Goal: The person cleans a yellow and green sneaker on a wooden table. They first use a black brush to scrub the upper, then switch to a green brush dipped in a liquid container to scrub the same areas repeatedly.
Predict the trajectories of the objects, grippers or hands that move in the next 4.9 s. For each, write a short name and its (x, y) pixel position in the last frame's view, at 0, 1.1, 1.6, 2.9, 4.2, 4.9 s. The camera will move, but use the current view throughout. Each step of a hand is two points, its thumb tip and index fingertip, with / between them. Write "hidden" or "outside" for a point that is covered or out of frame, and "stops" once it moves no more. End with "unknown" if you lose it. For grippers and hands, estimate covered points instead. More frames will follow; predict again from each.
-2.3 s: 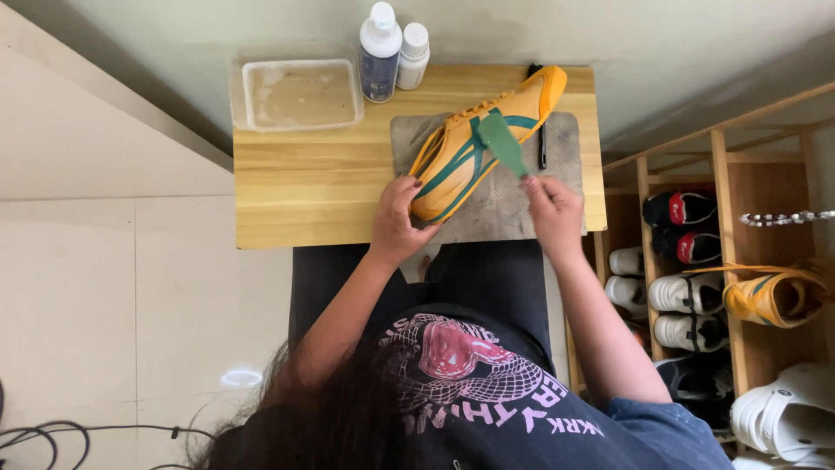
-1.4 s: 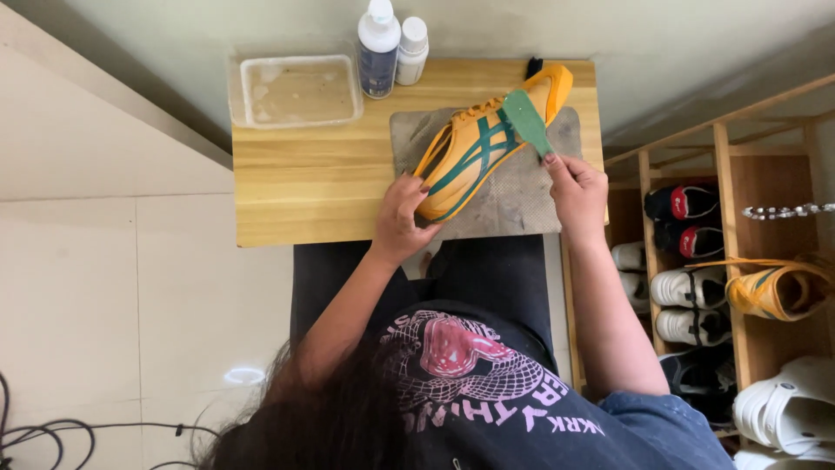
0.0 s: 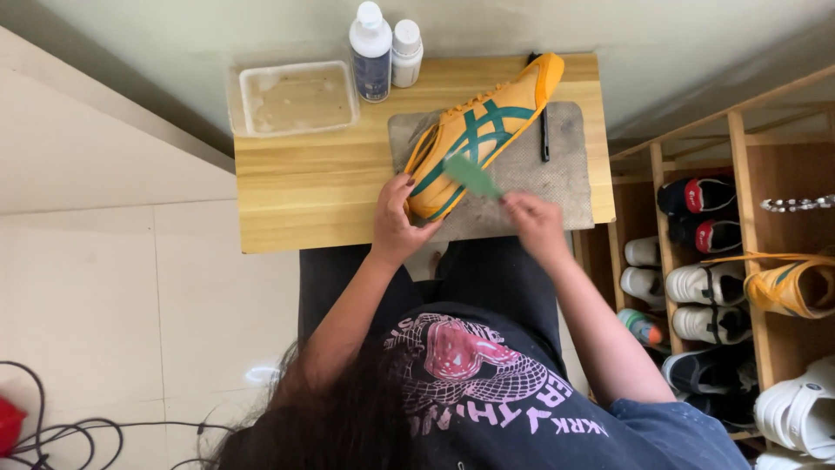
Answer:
green scrub brush: (476, 179) (462, 187) (530, 124) (520, 128) (529, 131) (510, 142)
right hand: (507, 195)/(502, 196) (508, 192)/(504, 189) (542, 165)/(536, 164) (531, 170)/(526, 166) (543, 172)/(536, 171) (526, 181)/(518, 179)

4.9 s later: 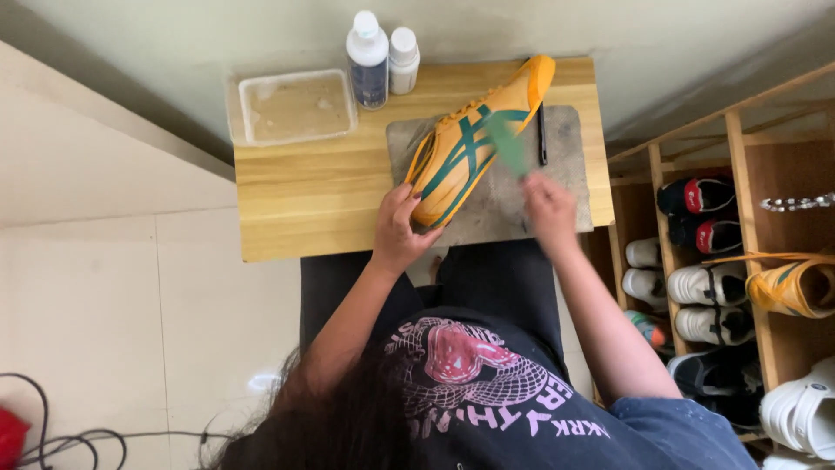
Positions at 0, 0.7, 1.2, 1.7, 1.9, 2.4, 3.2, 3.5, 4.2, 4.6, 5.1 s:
yellow and green sneaker: (475, 142) (479, 141) (481, 143) (490, 149) (491, 154) (491, 152) (495, 142) (497, 144) stops
green scrub brush: (509, 146) (475, 172) (540, 120) (481, 178) (541, 132) (530, 145) (495, 172) (491, 176) (548, 134) (515, 168) (531, 153)
left hand: (445, 218)/(420, 197) (444, 220)/(421, 200) (445, 218)/(424, 203) (448, 224)/(437, 210) (451, 230)/(447, 219) (459, 232)/(452, 219) (460, 228)/(437, 193) (461, 218)/(449, 206) (463, 219)/(455, 213) stops
right hand: (525, 184)/(517, 183) (513, 187)/(511, 182) (553, 165)/(547, 163) (520, 194)/(516, 190) (554, 173)/(547, 171) (546, 183)/(540, 181) (530, 190)/(527, 188) (522, 198)/(520, 190) (563, 170)/(558, 168) (548, 192)/(545, 191) (547, 190)/(541, 185)

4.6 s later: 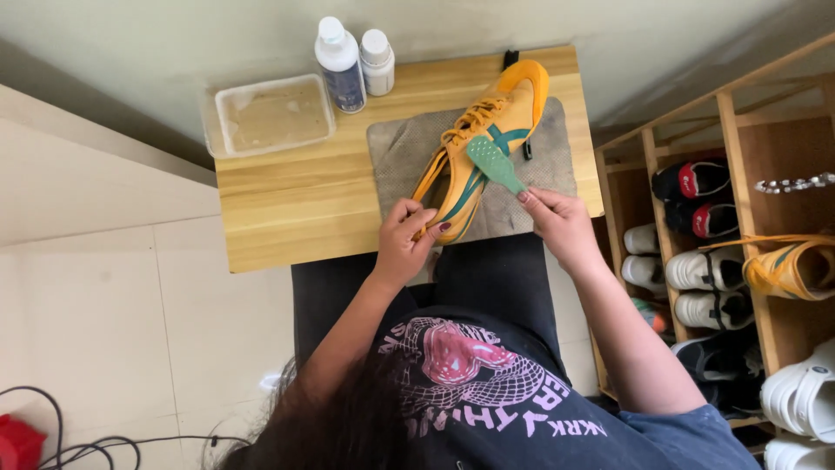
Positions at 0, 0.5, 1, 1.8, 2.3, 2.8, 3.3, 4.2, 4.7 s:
yellow and green sneaker: (479, 148) (478, 151) (468, 148) (458, 143) stops
green scrub brush: (497, 167) (514, 150) (524, 140) (485, 184) (461, 200) (484, 161) (493, 163) (485, 190) (488, 188)
left hand: (445, 222)/(439, 216) (444, 223)/(437, 218) (430, 220)/(425, 217) (417, 214)/(408, 220) (415, 213)/(406, 222) (415, 214)/(406, 222) (415, 215)/(407, 222) (397, 209)/(400, 225) (399, 209)/(400, 226)
right hand: (532, 189)/(529, 189) (532, 187)/(526, 182) (534, 181)/(527, 180) (512, 208)/(508, 201) (498, 210)/(493, 202) (513, 190)/(506, 184) (513, 196)/(508, 193) (511, 209)/(511, 200) (513, 212)/(512, 205)

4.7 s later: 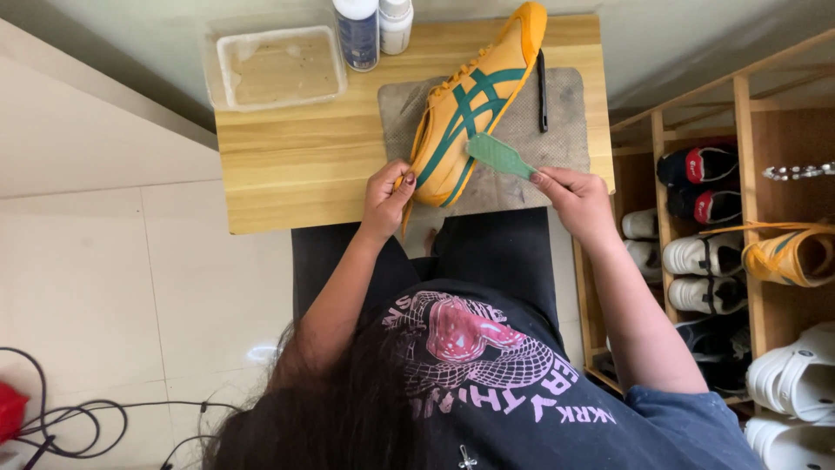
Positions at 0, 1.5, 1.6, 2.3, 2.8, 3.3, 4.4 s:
yellow and green sneaker: (472, 106) (459, 112) (459, 111) (477, 108) (493, 103) (481, 103) (481, 91)
green scrub brush: (504, 158) (266, 84) (259, 90) (265, 91) (270, 91) (253, 71) (335, 129)
left hand: (413, 173)/(412, 191) (402, 185)/(413, 190) (406, 184)/(402, 202) (419, 185)/(436, 172) (427, 182)/(441, 163) (408, 182)/(419, 155) (421, 176)/(419, 180)
right hand: (528, 183)/(527, 177) (308, 98)/(309, 96) (303, 103)/(302, 97) (309, 104)/(304, 101) (314, 103)/(309, 101) (301, 99)/(296, 94) (391, 154)/(376, 135)

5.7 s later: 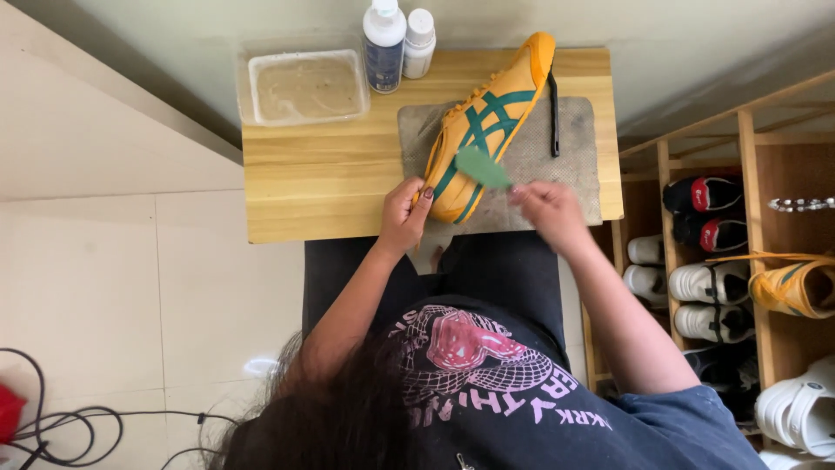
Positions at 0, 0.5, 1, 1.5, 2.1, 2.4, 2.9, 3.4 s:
green scrub brush: (485, 170) (501, 148) (538, 119) (522, 128) (525, 118) (515, 131) (490, 168) (535, 121)
right hand: (522, 184)/(517, 194) (534, 169)/(527, 180) (551, 148)/(545, 158) (541, 151)/(538, 156) (542, 148)/(539, 152) (537, 158)/(534, 164) (524, 176)/(520, 187) (556, 150)/(550, 153)

